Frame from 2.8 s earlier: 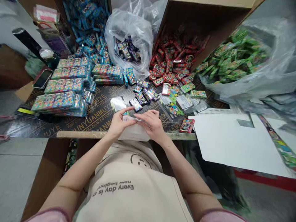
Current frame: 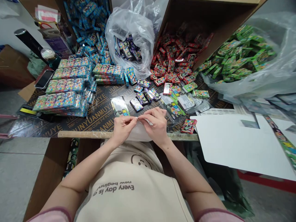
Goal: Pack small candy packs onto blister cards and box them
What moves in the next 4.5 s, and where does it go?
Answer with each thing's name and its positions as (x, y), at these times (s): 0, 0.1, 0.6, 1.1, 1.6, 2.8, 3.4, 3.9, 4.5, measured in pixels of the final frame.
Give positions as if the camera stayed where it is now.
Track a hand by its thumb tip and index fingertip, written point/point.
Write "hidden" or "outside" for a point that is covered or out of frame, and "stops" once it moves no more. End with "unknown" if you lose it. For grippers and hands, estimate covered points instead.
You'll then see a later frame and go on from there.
white sticker backing sheet: (138, 131) (137, 131) (137, 131) (136, 131) (135, 130) (138, 124) (140, 126) (161, 120) (159, 130)
left hand: (138, 118)/(139, 124) (138, 118)/(139, 123) (136, 116)/(135, 121) (136, 116)/(138, 119) (136, 115)/(138, 119) (137, 120)/(135, 119) (141, 117)/(141, 120) (159, 111)/(157, 109) (156, 122)/(153, 121)
right hand: (139, 116)/(137, 119) (141, 117)/(137, 121) (138, 118)/(134, 119) (138, 117)/(136, 119) (138, 116)/(136, 119) (143, 115)/(150, 101) (144, 115)/(144, 99) (179, 102)/(193, 88) (158, 99)/(168, 83)

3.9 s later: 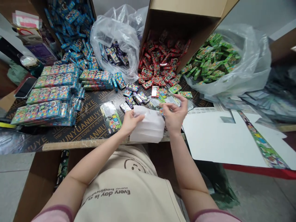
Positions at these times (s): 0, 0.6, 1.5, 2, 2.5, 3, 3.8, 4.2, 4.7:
white sticker backing sheet: (148, 125) (149, 133) (145, 125) stops
filled green-and-black candy card: (111, 118) (111, 118) (112, 119) (109, 119) (115, 121) (118, 121) (121, 124) (120, 126) (120, 127)
left hand: (145, 115)/(144, 113) (145, 125)/(143, 124) (110, 110)/(105, 104) (111, 102)/(109, 102) (115, 105)/(111, 105) (115, 105)/(113, 107) (119, 115)/(118, 118) (117, 121)/(114, 122) (119, 122)/(121, 121)
right hand: (163, 105)/(174, 92) (146, 102)/(153, 87) (146, 105)/(153, 94) (141, 94)/(147, 83) (160, 99)/(159, 96) (163, 97)/(158, 98) (145, 108)/(148, 96) (125, 115)/(130, 103) (125, 122)/(136, 109)

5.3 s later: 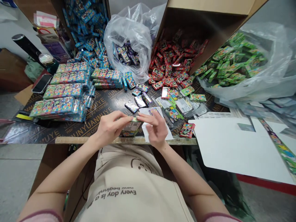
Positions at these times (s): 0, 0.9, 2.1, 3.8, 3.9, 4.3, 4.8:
white sticker backing sheet: (156, 126) (156, 126) (155, 128) (129, 125) (137, 124) (144, 129) (147, 131)
filled green-and-black candy card: (132, 126) (128, 125) (110, 114) stops
small purple candy pack: hidden hidden (159, 115) hidden hidden (137, 120) (136, 127)
left hand: (127, 122)/(132, 120) (123, 121)/(125, 119) (155, 119)/(152, 109) (132, 139)/(131, 143) unknown
right hand: (148, 123)/(148, 110) (124, 114)/(128, 116) (165, 119)/(167, 116) (129, 151)/(121, 146) (135, 145)/(134, 137) (149, 140)/(153, 131) (156, 143)/(155, 133)

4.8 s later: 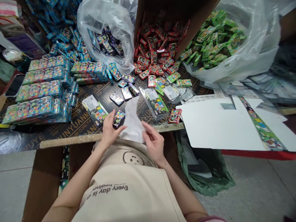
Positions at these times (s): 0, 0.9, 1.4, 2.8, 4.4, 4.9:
white sticker backing sheet: (133, 122) (103, 137) (105, 138) (116, 135) hidden hidden
filled green-and-black candy card: (95, 111) (95, 111) (95, 111) (95, 111) (74, 105) (75, 104)
empty card in clear sleeve: (155, 104) (162, 92) (168, 89) (178, 83) (156, 93) (156, 93)
left hand: (124, 125)/(115, 110) (100, 138)/(97, 128) (101, 138)/(99, 130) (111, 135)/(109, 127) (65, 95)/(82, 93) (76, 97)/(88, 95)
right hand: (143, 133)/(142, 123) (170, 102)/(169, 97) (176, 102)/(179, 97) (182, 100)/(182, 93) unknown

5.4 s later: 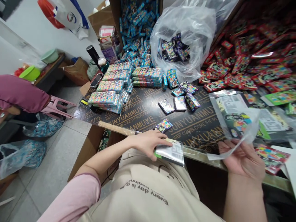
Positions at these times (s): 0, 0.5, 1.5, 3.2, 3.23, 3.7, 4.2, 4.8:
white sticker backing sheet: hidden (239, 168) (176, 142) (164, 152) (163, 152) (159, 152) (169, 148) (217, 134)
filled green-and-black candy card: (166, 150) (142, 119) (137, 117) (137, 117) (137, 117) (137, 117) (137, 117) (143, 108)
left hand: (157, 159)/(173, 145) (138, 126)/(144, 115) (167, 132)/(167, 131) (165, 135)/(164, 139) (164, 134)/(164, 139) (161, 134)/(165, 139) unknown

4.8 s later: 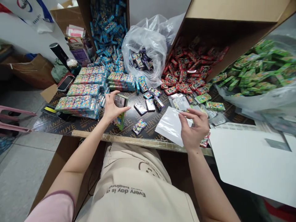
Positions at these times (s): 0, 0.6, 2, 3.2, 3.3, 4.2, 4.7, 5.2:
filled green-and-black candy card: (119, 111) (127, 120) (120, 124) (119, 125) (119, 124) (126, 120) (133, 118) (133, 119)
filled green-and-black candy card: (73, 103) (73, 103) (73, 103) (73, 103) (73, 103) (73, 103) (80, 93) (63, 91)
left hand: (129, 109)/(121, 94) (127, 108)/(126, 105) (128, 115)/(126, 112) (120, 118)/(121, 115) (121, 118)/(121, 115) (98, 113)/(94, 98) (79, 107)/(77, 91) (45, 86)/(66, 81)
right hand: (180, 114)/(180, 113) (137, 102)/(145, 77) (127, 109)/(140, 86) (120, 112)/(116, 86) (121, 113)/(114, 86) (128, 108)/(129, 105) (142, 107)/(142, 107) (141, 107)/(141, 108)

